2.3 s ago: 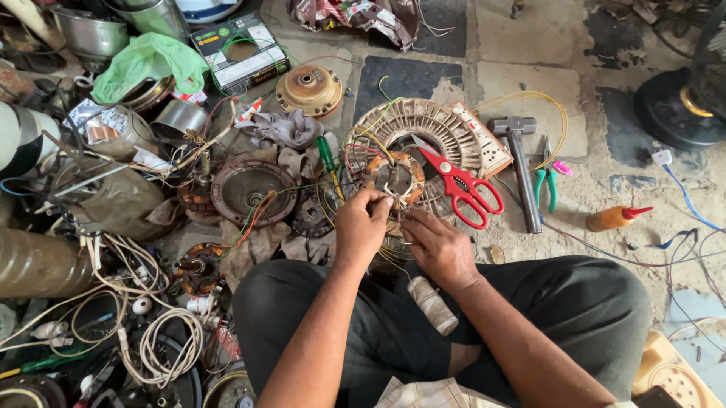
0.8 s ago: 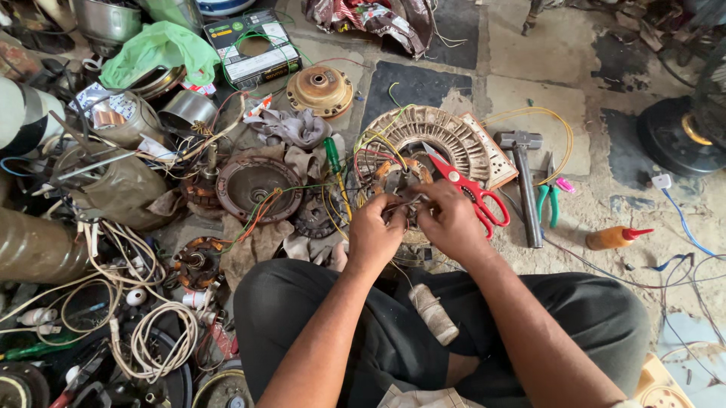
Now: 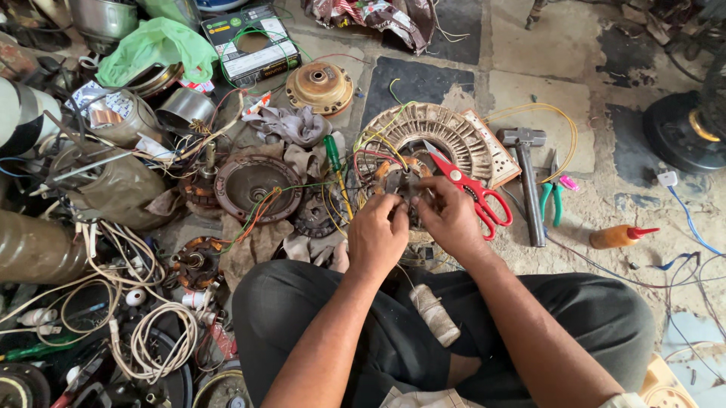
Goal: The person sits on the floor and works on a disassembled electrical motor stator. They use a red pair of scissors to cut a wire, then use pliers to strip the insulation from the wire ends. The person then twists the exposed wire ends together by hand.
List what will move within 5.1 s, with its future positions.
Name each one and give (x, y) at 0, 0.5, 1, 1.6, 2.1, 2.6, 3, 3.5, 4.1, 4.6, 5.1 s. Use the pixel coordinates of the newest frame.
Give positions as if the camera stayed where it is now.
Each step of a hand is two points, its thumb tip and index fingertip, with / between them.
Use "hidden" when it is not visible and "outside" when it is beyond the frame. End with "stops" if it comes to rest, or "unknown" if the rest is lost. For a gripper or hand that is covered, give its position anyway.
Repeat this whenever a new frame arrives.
red-handled scissors: (466, 188) (466, 188) (466, 188) (466, 188) (466, 188) (466, 188) (466, 188) (472, 193) (434, 273) (423, 255) (432, 260)
spool of white thread: (434, 315) (434, 315) (434, 315) (434, 315) (434, 315) (434, 315) (442, 321) (445, 310) (445, 310) (413, 274) (392, 251)
left hand: (402, 207)/(398, 205) (402, 203)/(399, 202) (407, 202)/(403, 202) (401, 197)/(399, 198) (386, 206)/(379, 213) (390, 201)/(382, 203) (412, 209)/(407, 205) (402, 209)/(391, 213) (397, 194)/(394, 201) (388, 192)/(392, 208) (370, 204)/(371, 216)
right hand: (417, 202)/(420, 188) (413, 209)/(415, 198) (418, 208)/(420, 195) (418, 206)/(419, 194) (439, 205)/(435, 183) (435, 198)/(437, 190) (423, 289)/(430, 262) (482, 220)/(496, 203) (457, 284)/(431, 313) (440, 263)/(418, 292) (433, 286)/(429, 295)

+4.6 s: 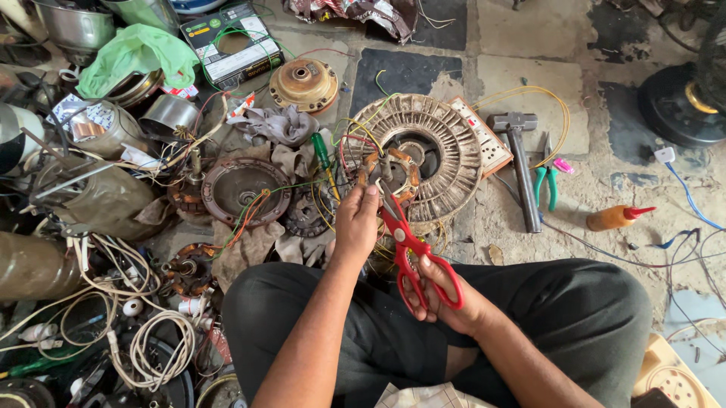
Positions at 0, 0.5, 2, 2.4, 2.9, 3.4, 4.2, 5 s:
red-handled scissors: (411, 248) (422, 252) (457, 166) stops
green-handled pliers: (546, 172) (546, 172) (546, 172) (545, 175) (549, 175) (564, 191) (577, 180) (395, 245)
spool of white thread: (395, 269) (377, 247) (366, 248) stops
bunch of thin colored lead wires: (357, 131) (357, 131) (366, 129) (355, 134) (349, 163) (355, 163) (353, 164) (350, 157)
left hand: (373, 187)/(378, 203) (356, 200)/(358, 211) (384, 146)/(383, 139) (356, 147)/(354, 146) (367, 171)/(357, 163) (365, 170)/(360, 168) (359, 170)/(354, 165) (354, 161)/(347, 159)
right hand: (428, 255)/(409, 285) (424, 278)/(421, 288) (541, 166)/(542, 159) (534, 199)/(552, 199) (527, 197)/(547, 195) (558, 202)/(560, 216) (550, 209)/(556, 190) (400, 286)/(383, 268)

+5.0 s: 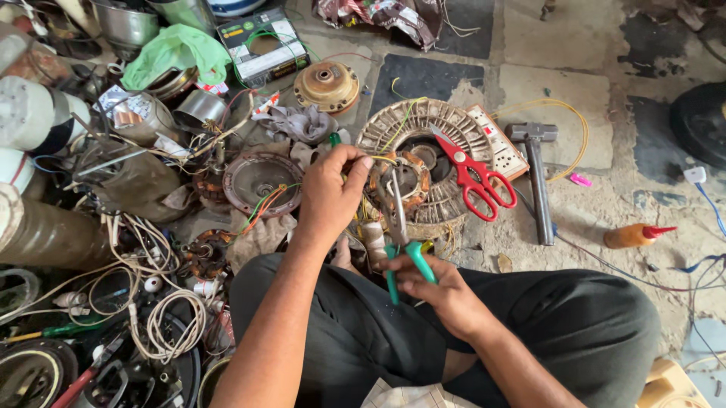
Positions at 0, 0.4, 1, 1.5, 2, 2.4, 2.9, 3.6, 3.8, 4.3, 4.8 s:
green-handled pliers: (403, 244) (383, 193) (391, 191) (406, 205) (472, 266) (423, 334) (421, 340) (462, 225) (436, 187) (441, 175) (440, 176)
bunch of thin colored lead wires: (365, 156) (367, 158) (370, 156) (342, 158) (274, 138) (265, 156) (247, 170) stops
left hand: (368, 159)/(361, 157) (368, 159)/(364, 161) (375, 162)/(365, 162) (323, 113)/(323, 119) (217, 47)/(232, 58) (202, 75)/(219, 86) (373, 165)/(368, 145) (408, 157)/(410, 157) (408, 158)/(406, 160) (411, 153)/(410, 151) (413, 160)/(415, 160)
right hand: (405, 284)/(390, 265) (383, 232)/(372, 210) (384, 231)/(381, 220) (420, 262)/(394, 235) (473, 309)/(465, 296) (446, 363)/(431, 338) (424, 371)/(434, 349) (457, 270)/(456, 259) (441, 232)/(427, 211) (451, 206)/(445, 192) (464, 222)/(455, 214)

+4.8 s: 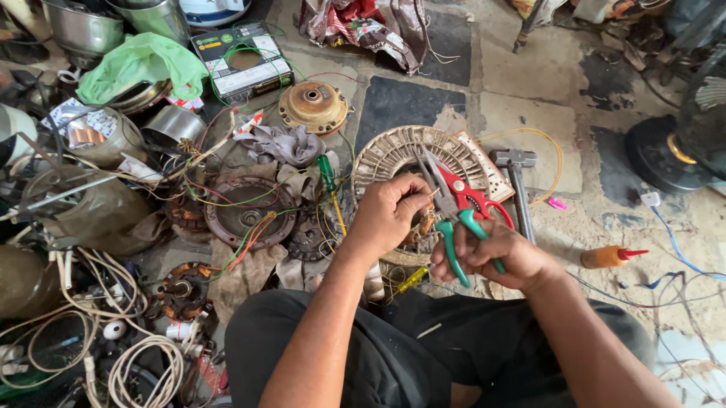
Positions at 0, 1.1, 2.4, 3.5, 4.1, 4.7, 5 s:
green-handled pliers: (451, 213) (447, 204) (440, 157) (446, 214) (453, 214) (484, 200) (452, 208)
left hand: (427, 197)/(428, 197) (427, 191)/(419, 189) (428, 196)/(423, 190) (430, 198)/(423, 196) (428, 194)/(426, 190) (427, 194)/(418, 185) (428, 195)/(421, 194)
right hand: (477, 261)/(468, 253) (461, 238)/(457, 212) (429, 189)/(421, 179) (451, 246)/(443, 231) (461, 251)/(451, 241) (477, 245)/(466, 229) (462, 243)/(455, 215)

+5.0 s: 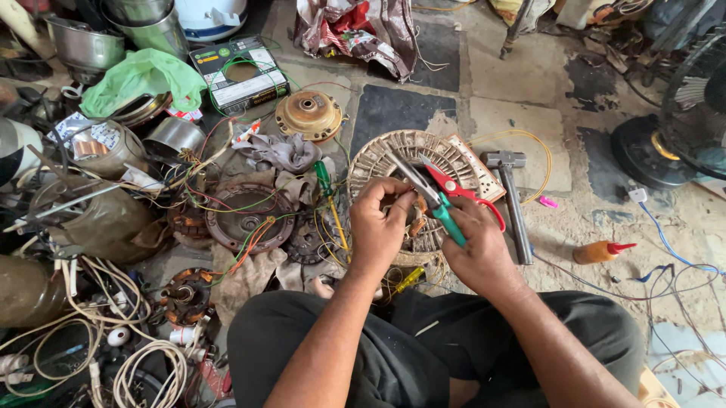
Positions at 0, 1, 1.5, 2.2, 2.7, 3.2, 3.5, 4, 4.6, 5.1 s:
green-handled pliers: (437, 204) (468, 185) (523, 232) (471, 258) (461, 264) (473, 273) stops
yellow test lead wires: hidden hidden hidden hidden (389, 284) (412, 285) (410, 285) (409, 295) (400, 307) (363, 313)
left hand: (412, 192)/(406, 191) (410, 195)/(407, 195) (391, 199)/(385, 186) (252, 224)/(240, 215) (324, 251)/(322, 248) (288, 200)/(285, 195) (296, 203)/(295, 200) (309, 229)/(313, 237) (327, 237)/(331, 238) (271, 248)/(290, 242)
right hand: (448, 237)/(439, 211) (491, 220)/(486, 219) (515, 254)/(513, 254) (478, 286)/(483, 280) (479, 289)/(477, 284) (432, 272)/(442, 253) (422, 268)/(426, 264) (457, 290)/(444, 289) (453, 298)/(439, 289) (444, 311)/(436, 300)

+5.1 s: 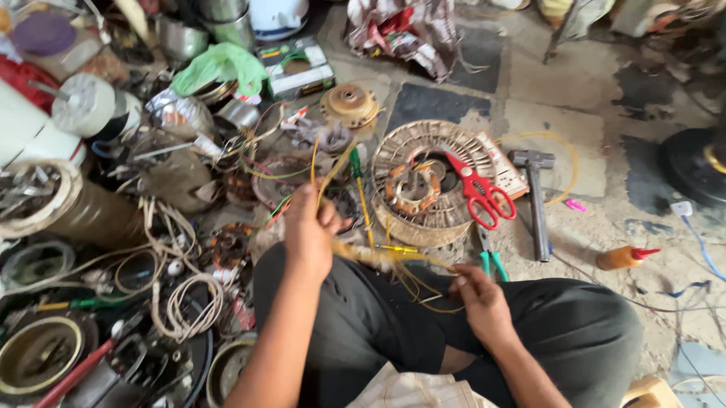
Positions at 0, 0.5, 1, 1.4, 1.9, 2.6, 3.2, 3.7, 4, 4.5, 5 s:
yellow test lead wires: (380, 256) (375, 259) (427, 262) (404, 264) (360, 261) (360, 256) (356, 235) (355, 231) (394, 241) (419, 247) (419, 240)
black plug with yellow cord: hidden hidden hidden hidden (568, 213) (586, 175) (529, 176) (523, 181) (517, 175) stops
steel hammer: (537, 202) (537, 202) (537, 202) (537, 202) (537, 202) (554, 193) (551, 197) stops
left hand: (312, 188)/(327, 188) (319, 200)/(330, 207) (394, 255)/(400, 257) (354, 229)/(360, 236) (328, 205)/(334, 200) (332, 202)/(337, 199) (339, 198)/(341, 200) (340, 194)/(340, 195) (370, 218)/(370, 216) (376, 179)/(376, 181) (382, 173)/(379, 174)
right hand: (459, 280)/(453, 270) (471, 284)/(475, 260) (437, 256)/(430, 259) (438, 261)/(435, 252) (542, 232)/(563, 213) (564, 187)/(562, 189) (517, 176)/(527, 178) (521, 173)/(529, 175) (474, 239)/(470, 226) (476, 235)/(475, 214) (477, 236)/(476, 224)

